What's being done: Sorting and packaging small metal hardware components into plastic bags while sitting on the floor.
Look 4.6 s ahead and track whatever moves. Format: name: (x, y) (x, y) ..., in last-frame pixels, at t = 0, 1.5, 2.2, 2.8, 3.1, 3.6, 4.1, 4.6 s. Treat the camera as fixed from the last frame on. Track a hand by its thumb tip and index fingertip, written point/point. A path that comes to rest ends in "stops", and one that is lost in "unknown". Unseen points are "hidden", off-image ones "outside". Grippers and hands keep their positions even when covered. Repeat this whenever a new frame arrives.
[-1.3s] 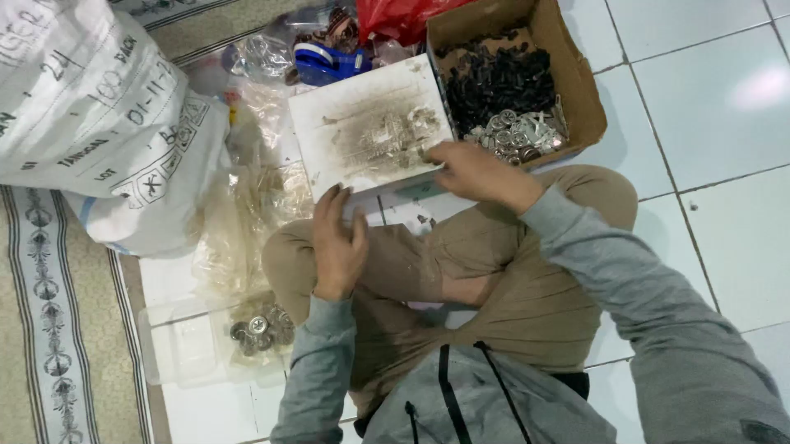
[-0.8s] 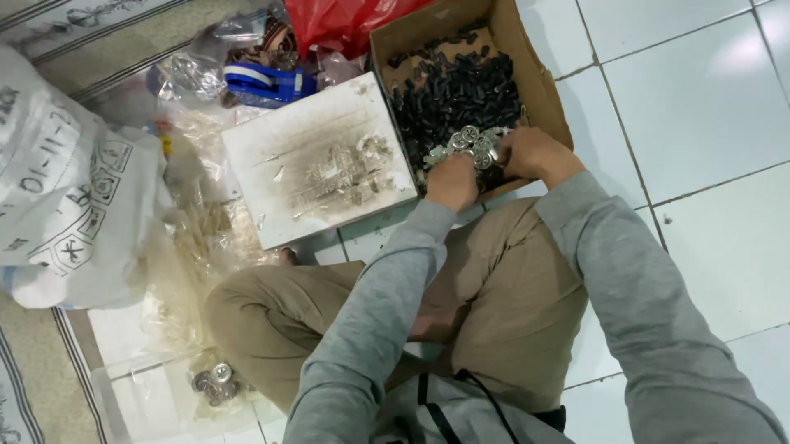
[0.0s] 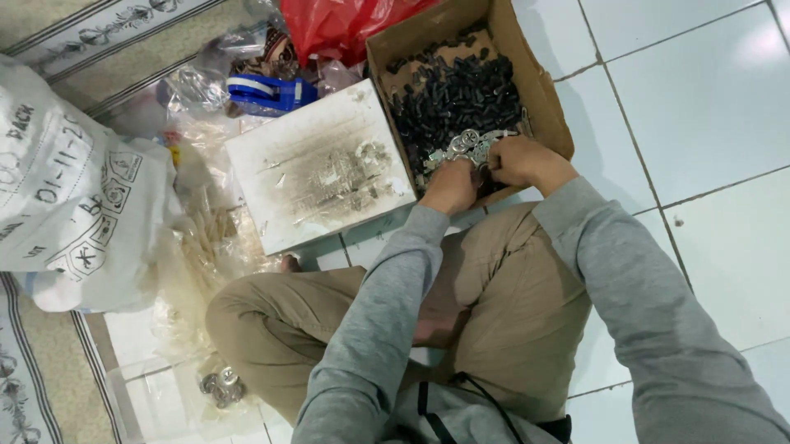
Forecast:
first bunch of round silver metal parts: (475, 163) (334, 173) (343, 169) (333, 168) stops
left hand: (470, 184)/(470, 182) (324, 187)/(314, 168) (331, 172)/(326, 166) (325, 201)/(306, 186) (319, 196)/(300, 176) (437, 185)/(439, 167) (483, 183)/(482, 182) (494, 166)/(484, 169)
right hand: (492, 172)/(492, 168) (346, 175)/(340, 159) (345, 170)/(343, 162) (342, 177)/(343, 161) (347, 172)/(341, 158) (510, 176)/(511, 157) (507, 175)/(510, 171) (499, 167)/(494, 159)

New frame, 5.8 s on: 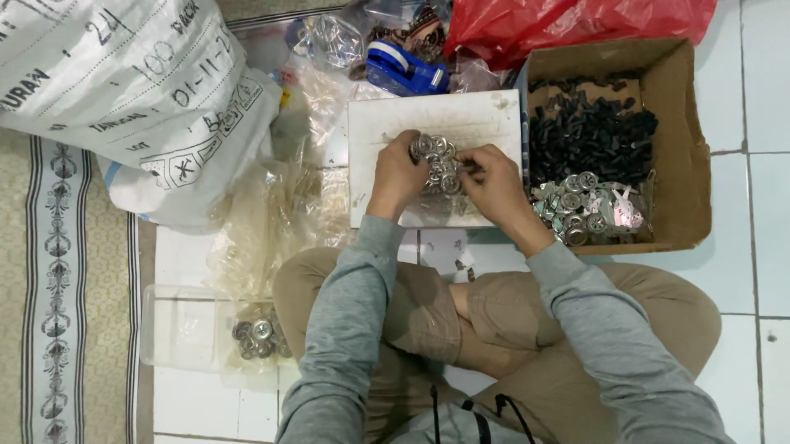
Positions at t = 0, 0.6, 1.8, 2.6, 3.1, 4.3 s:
small clear plastic bag: hidden hidden hidden hidden (426, 312) (325, 236)
left hand: (423, 161)/(420, 136) (428, 169)/(421, 148) (429, 183)/(415, 147) (437, 259)/(423, 265) (362, 294)/(352, 276) (283, 238)/(285, 232)
right hand: (462, 176)/(456, 156) (455, 187)/(458, 165) (438, 226)/(456, 176) (459, 259)/(461, 254) (457, 285)/(463, 265) (403, 263)/(403, 231)

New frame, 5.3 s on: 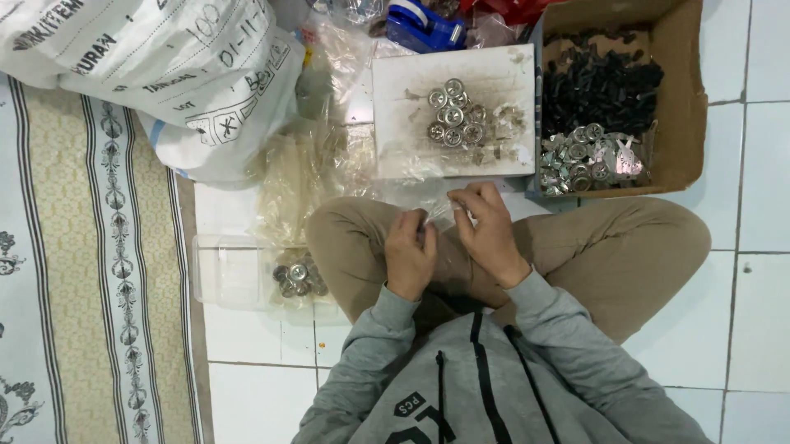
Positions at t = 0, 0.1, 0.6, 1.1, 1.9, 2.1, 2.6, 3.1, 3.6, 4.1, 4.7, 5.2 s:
small clear plastic bag: (430, 203) (425, 199) (457, 217) (454, 213) (457, 209) (457, 207) (466, 206) (449, 192) (391, 94) (398, 110) (396, 114) (400, 123)
left hand: (430, 222)/(429, 215) (429, 219)/(431, 212) (459, 228)/(464, 234) (460, 240)/(450, 209) (443, 232)/(441, 226) (447, 234)/(447, 223) (468, 238)/(462, 228) (439, 216)/(429, 200) (393, 131)/(392, 125) (409, 144)/(406, 140) (417, 138)/(417, 139) (427, 141)/(427, 126)
right hand: (458, 205)/(450, 193) (457, 210)/(448, 202) (491, 212)/(481, 224) (480, 219)/(473, 210) (475, 227)/(476, 214) (471, 239)/(469, 219) (477, 240)/(474, 196) (469, 200)/(472, 180) (456, 141)/(476, 113) (455, 132)/(477, 114) (472, 119)/(481, 109) (472, 110)/(477, 105)

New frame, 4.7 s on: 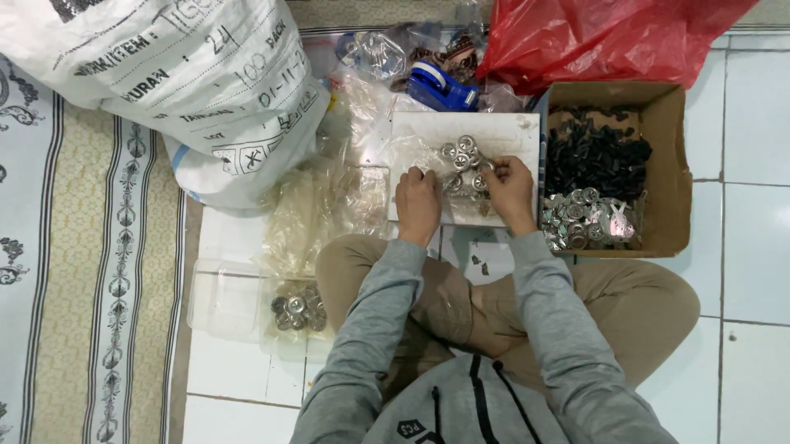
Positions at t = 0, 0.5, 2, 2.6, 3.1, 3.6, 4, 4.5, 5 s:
first bunch of round silver metal parts: (462, 153) (462, 153) (454, 155) (467, 167) (471, 167) (475, 162) (475, 162) (460, 180) (473, 170)
second bunch of round silver metal parts: (469, 180) (476, 173) (419, 157) (418, 158) (416, 159) (420, 161) (417, 161) (411, 163) (411, 166)
left hand: (433, 183)/(433, 185) (444, 187)/(444, 174) (434, 193)/(437, 183) (437, 189)/(437, 182) (445, 187)/(447, 179) (451, 186)/(456, 177) (447, 184)/(452, 176) (440, 188)/(440, 177) (441, 187)/(441, 180)
right hand: (485, 171)/(493, 163) (486, 163)/(492, 160) (464, 171)/(453, 139) (477, 183)/(469, 173) (490, 170)/(484, 155) (459, 188)/(461, 182) (456, 187)/(456, 169) (453, 197)/(455, 159) (467, 182)/(462, 171)

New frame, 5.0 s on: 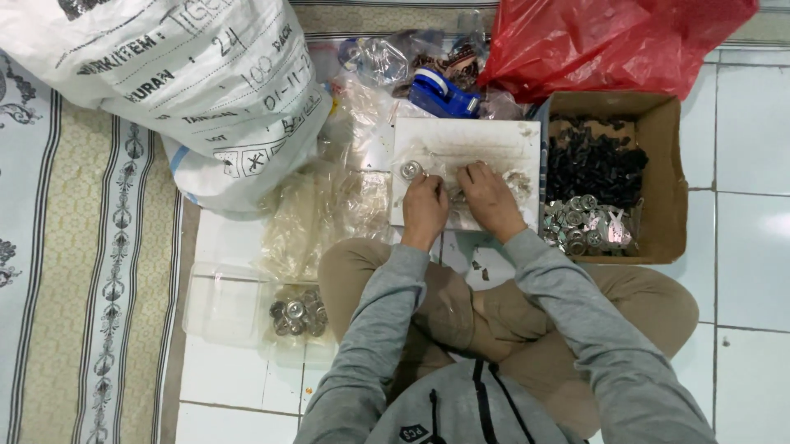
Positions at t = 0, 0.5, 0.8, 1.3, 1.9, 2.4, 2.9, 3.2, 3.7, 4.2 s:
right hand: (466, 186)/(461, 175) (498, 163)/(497, 157) (465, 188)/(465, 183) (457, 187)/(453, 171) (447, 185)/(444, 177) (479, 192)/(477, 166) (476, 188)/(476, 166) (476, 187)/(483, 176) (456, 184)/(461, 174) (460, 191)/(465, 164)

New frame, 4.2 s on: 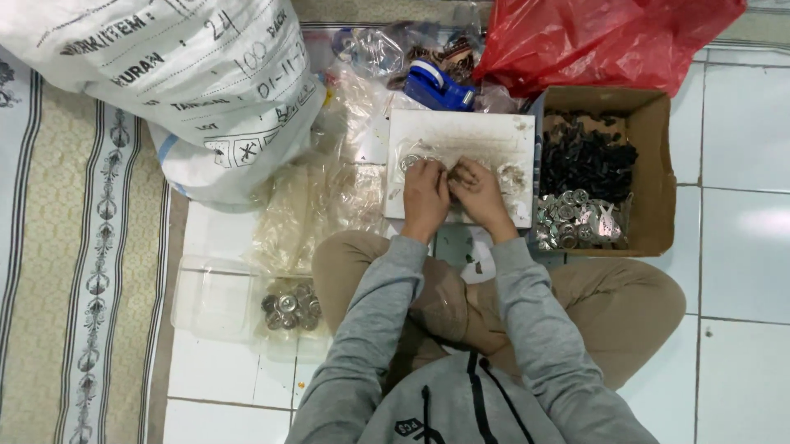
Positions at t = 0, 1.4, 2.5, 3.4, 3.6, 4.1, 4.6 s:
first bunch of round silver metal parts: hidden (416, 165) (460, 164) (464, 160) stops
second bunch of round silver metal parts: (410, 164) (409, 163) (457, 146) (462, 147) stops
small clear plastic bag: (418, 162) (420, 165) (459, 164) (463, 165) (464, 167) stops
left hand: (443, 173)/(443, 172) (455, 188)/(454, 182) (447, 198)/(451, 183) (448, 218)/(459, 178) (448, 219)/(457, 178) (467, 182)/(480, 161) (454, 176)/(462, 146)
right hand: (454, 186)/(458, 158) (459, 184)/(461, 174) (468, 195)/(471, 190) (476, 206)/(466, 191) (476, 215)/(480, 208) (472, 214)/(472, 205) (489, 244)/(493, 234)

